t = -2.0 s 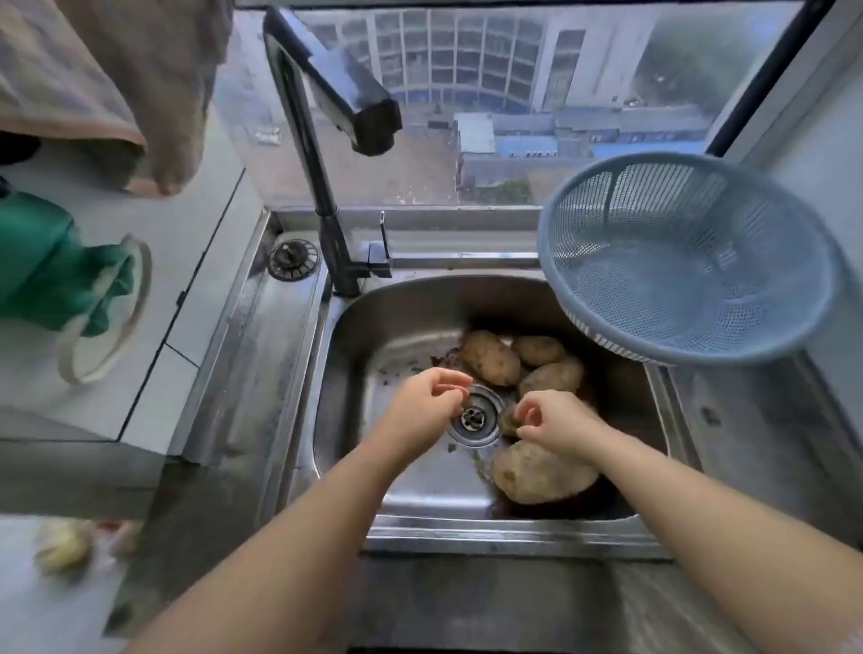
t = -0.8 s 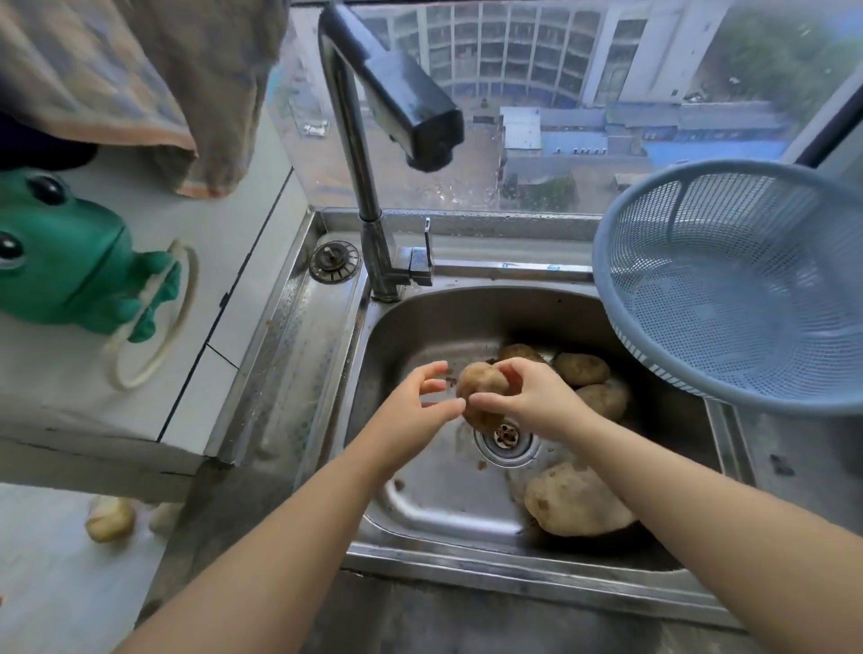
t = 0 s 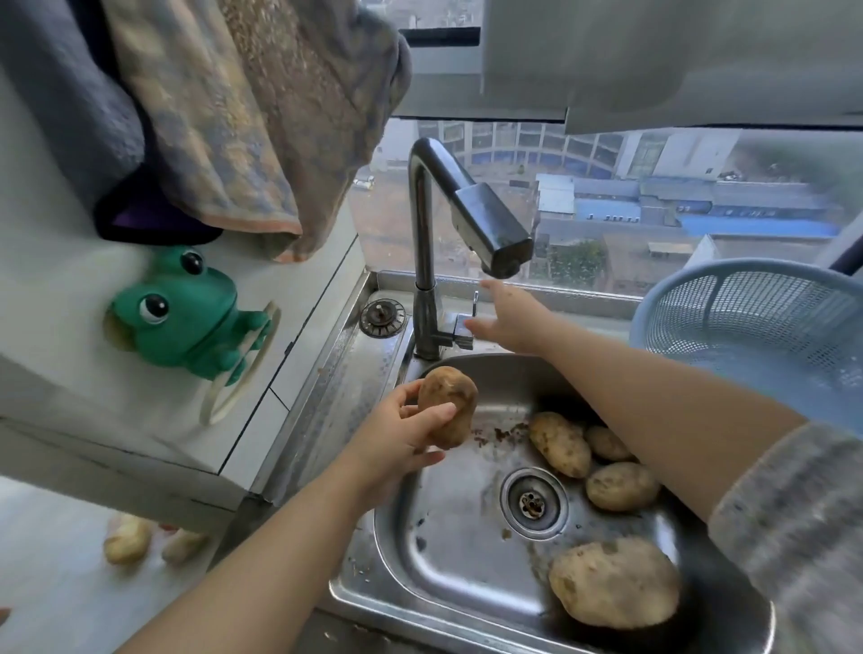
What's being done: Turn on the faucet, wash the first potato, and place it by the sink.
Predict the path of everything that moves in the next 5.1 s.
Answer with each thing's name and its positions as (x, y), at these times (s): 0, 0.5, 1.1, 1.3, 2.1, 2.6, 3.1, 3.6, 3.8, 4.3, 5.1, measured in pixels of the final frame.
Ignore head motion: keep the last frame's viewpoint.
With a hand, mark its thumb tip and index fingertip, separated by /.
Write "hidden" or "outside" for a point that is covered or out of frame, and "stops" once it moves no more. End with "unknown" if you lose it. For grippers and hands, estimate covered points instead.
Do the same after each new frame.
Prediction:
small oval potato: (448, 405) (454, 411) (422, 399) (419, 393) (410, 384) (420, 395) (481, 397) (490, 378) (482, 383) (474, 383) (483, 378)
left hand: (452, 408)/(440, 382) (460, 416)/(446, 389) (425, 399)/(414, 377) (423, 390)/(413, 373) (412, 381)/(403, 366) (423, 392)/(415, 376) (481, 388)/(488, 374) (485, 356)/(508, 347) (491, 365)/(502, 352) (464, 358)/(492, 348) (462, 348)/(502, 360)
right hand: (462, 321)/(482, 280) (474, 299)/(475, 320) (482, 304)/(485, 320) (483, 306)/(482, 320) (493, 322)/(498, 335) (470, 385)/(465, 393) (478, 354)/(466, 346) (496, 331)/(485, 337) (494, 345)/(479, 340) (481, 336)/(472, 336) (467, 344)/(475, 335)

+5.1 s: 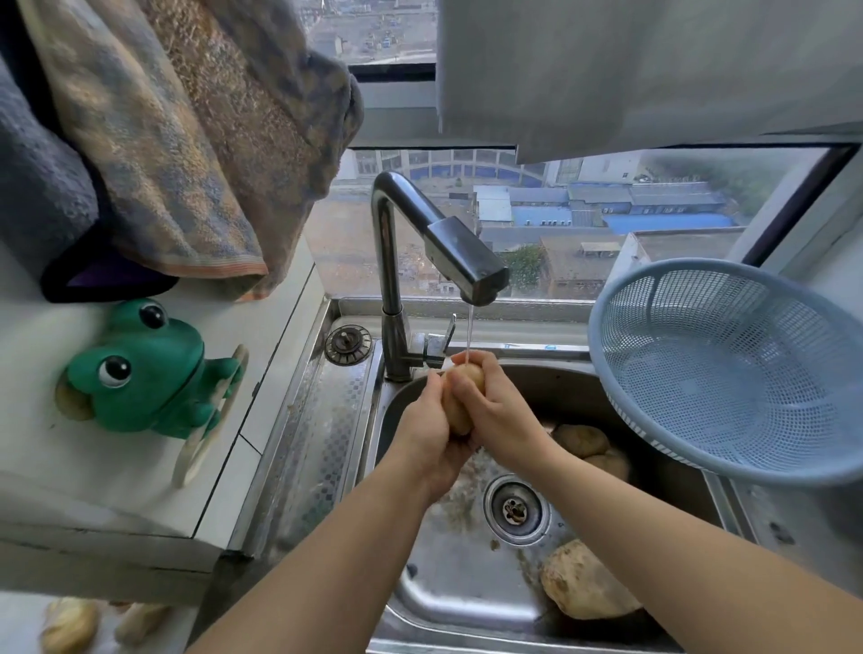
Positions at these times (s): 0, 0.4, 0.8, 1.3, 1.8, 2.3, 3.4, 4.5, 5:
small oval potato: (461, 396) (450, 405) (461, 399) (458, 401) (452, 398) (462, 393) (466, 387) (472, 379) (477, 379)
left hand: (438, 369)/(478, 377) (447, 364)/(478, 379) (443, 371)/(479, 382) (440, 367)/(472, 386) (438, 365)/(464, 385) (456, 358)/(489, 398) (460, 374)/(462, 376) (439, 357)/(466, 370) (443, 358)/(469, 368)
right hand: (443, 366)/(449, 355) (446, 375)/(433, 359) (459, 353)/(441, 362) (454, 358)/(436, 365) (453, 358)/(431, 368) (459, 342)/(448, 375) (474, 340)/(453, 373) (454, 372)/(454, 350) (449, 361)/(452, 350)

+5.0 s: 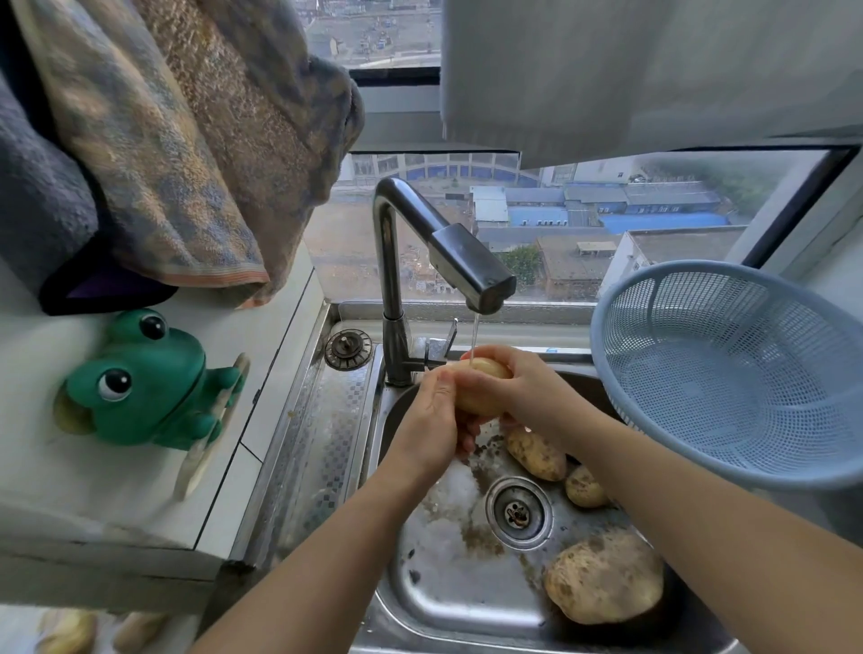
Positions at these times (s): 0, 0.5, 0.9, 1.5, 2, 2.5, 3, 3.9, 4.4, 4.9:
small oval potato: (480, 386) (475, 383) (479, 388) (484, 397) (478, 397) (477, 403) (480, 403) (472, 392) (453, 391) (461, 387)
left hand: (446, 365)/(472, 374) (442, 368)/(476, 384) (489, 386)/(478, 348) (458, 350)/(480, 349) (444, 354)/(478, 357) (456, 362)/(474, 359) (455, 362)/(481, 347) (463, 346)/(473, 350) (421, 346)/(458, 368) (436, 336)/(454, 351)
right hand: (452, 368)/(455, 356) (461, 384)/(453, 359) (478, 350)/(463, 380) (485, 370)/(459, 390) (484, 371)/(463, 395) (475, 373)/(465, 404) (482, 370)/(467, 391) (473, 364)/(456, 392) (441, 397)/(442, 392) (459, 351)/(439, 382)

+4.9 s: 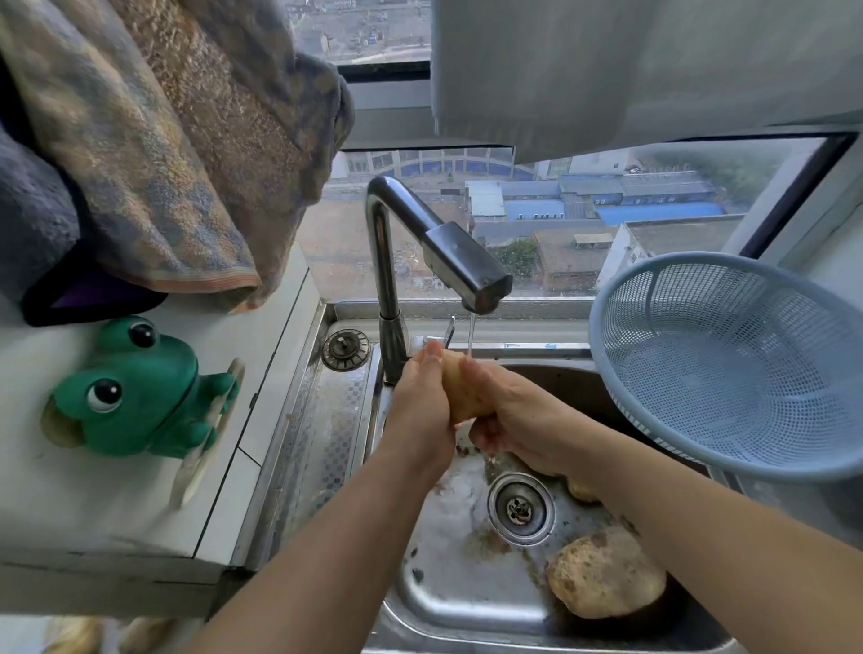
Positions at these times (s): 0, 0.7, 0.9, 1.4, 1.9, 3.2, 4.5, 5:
small oval potato: (460, 386) (456, 377) (444, 377) (448, 384) (450, 395) (467, 404) (453, 399) (454, 400)
left hand: (433, 336)/(452, 350) (421, 349)/(445, 350) (415, 353)/(462, 355) (430, 346)/(458, 359) (430, 364)/(468, 379) (453, 373)/(472, 363) (429, 372)/(474, 375) (435, 373)/(465, 376)
right hand: (456, 350)/(437, 381) (441, 381)/(447, 351) (443, 378)/(435, 340) (449, 387)/(442, 344) (444, 412)/(429, 359) (464, 352)/(445, 364) (457, 387)/(436, 357) (460, 376)/(438, 370)

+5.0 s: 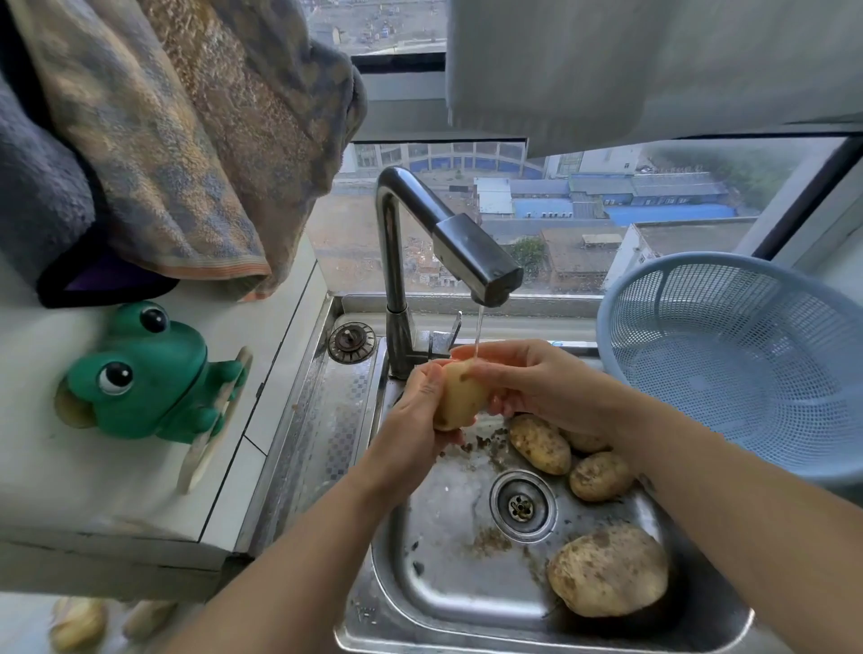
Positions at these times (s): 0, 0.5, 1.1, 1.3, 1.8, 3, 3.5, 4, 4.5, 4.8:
small oval potato: (460, 394) (464, 388) (462, 373) (451, 396) (450, 393) (467, 399) (460, 388) (474, 372) (467, 363) (463, 382)
left hand: (442, 366)/(471, 371) (436, 353)/(472, 362) (437, 329)/(487, 375) (432, 346)/(481, 387) (434, 346)/(486, 390) (443, 347)/(492, 379) (444, 352)/(487, 387) (461, 339)/(499, 359) (500, 352)/(490, 350) (471, 341)/(471, 337)
right hand: (467, 370)/(444, 364) (443, 374)/(446, 358) (439, 379)/(442, 335) (467, 379)/(440, 354) (457, 367)/(436, 359) (451, 361)/(444, 356) (425, 375)/(438, 355) (479, 319)/(464, 338) (488, 331)/(463, 353) (465, 354)/(437, 352)

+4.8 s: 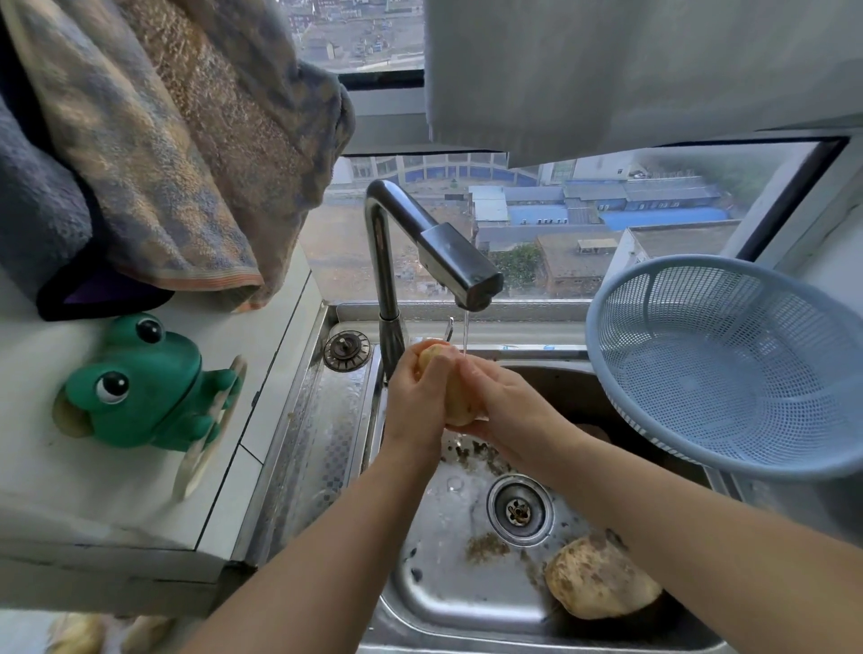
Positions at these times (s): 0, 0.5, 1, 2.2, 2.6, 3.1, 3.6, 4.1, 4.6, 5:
small oval potato: (453, 386) (466, 371) (464, 379) (448, 386) (476, 380) (434, 392) (448, 392) (451, 379) (492, 389) (452, 388)
left hand: (459, 345)/(460, 342) (442, 338)/(477, 348) (455, 344)/(456, 343) (442, 376)/(466, 369) (455, 357)/(465, 355) (425, 375)/(434, 369) (431, 367)/(456, 364) (442, 374)/(455, 364) (511, 378)/(496, 354) (435, 367)/(459, 362)
right hand: (454, 358)/(427, 357) (449, 378)/(452, 345) (479, 338)/(460, 381) (424, 391)/(426, 364) (488, 341)/(471, 361) (440, 381)/(420, 362) (441, 374)/(419, 366) (426, 367)/(428, 367) (503, 358)/(473, 389) (430, 407)/(433, 360)

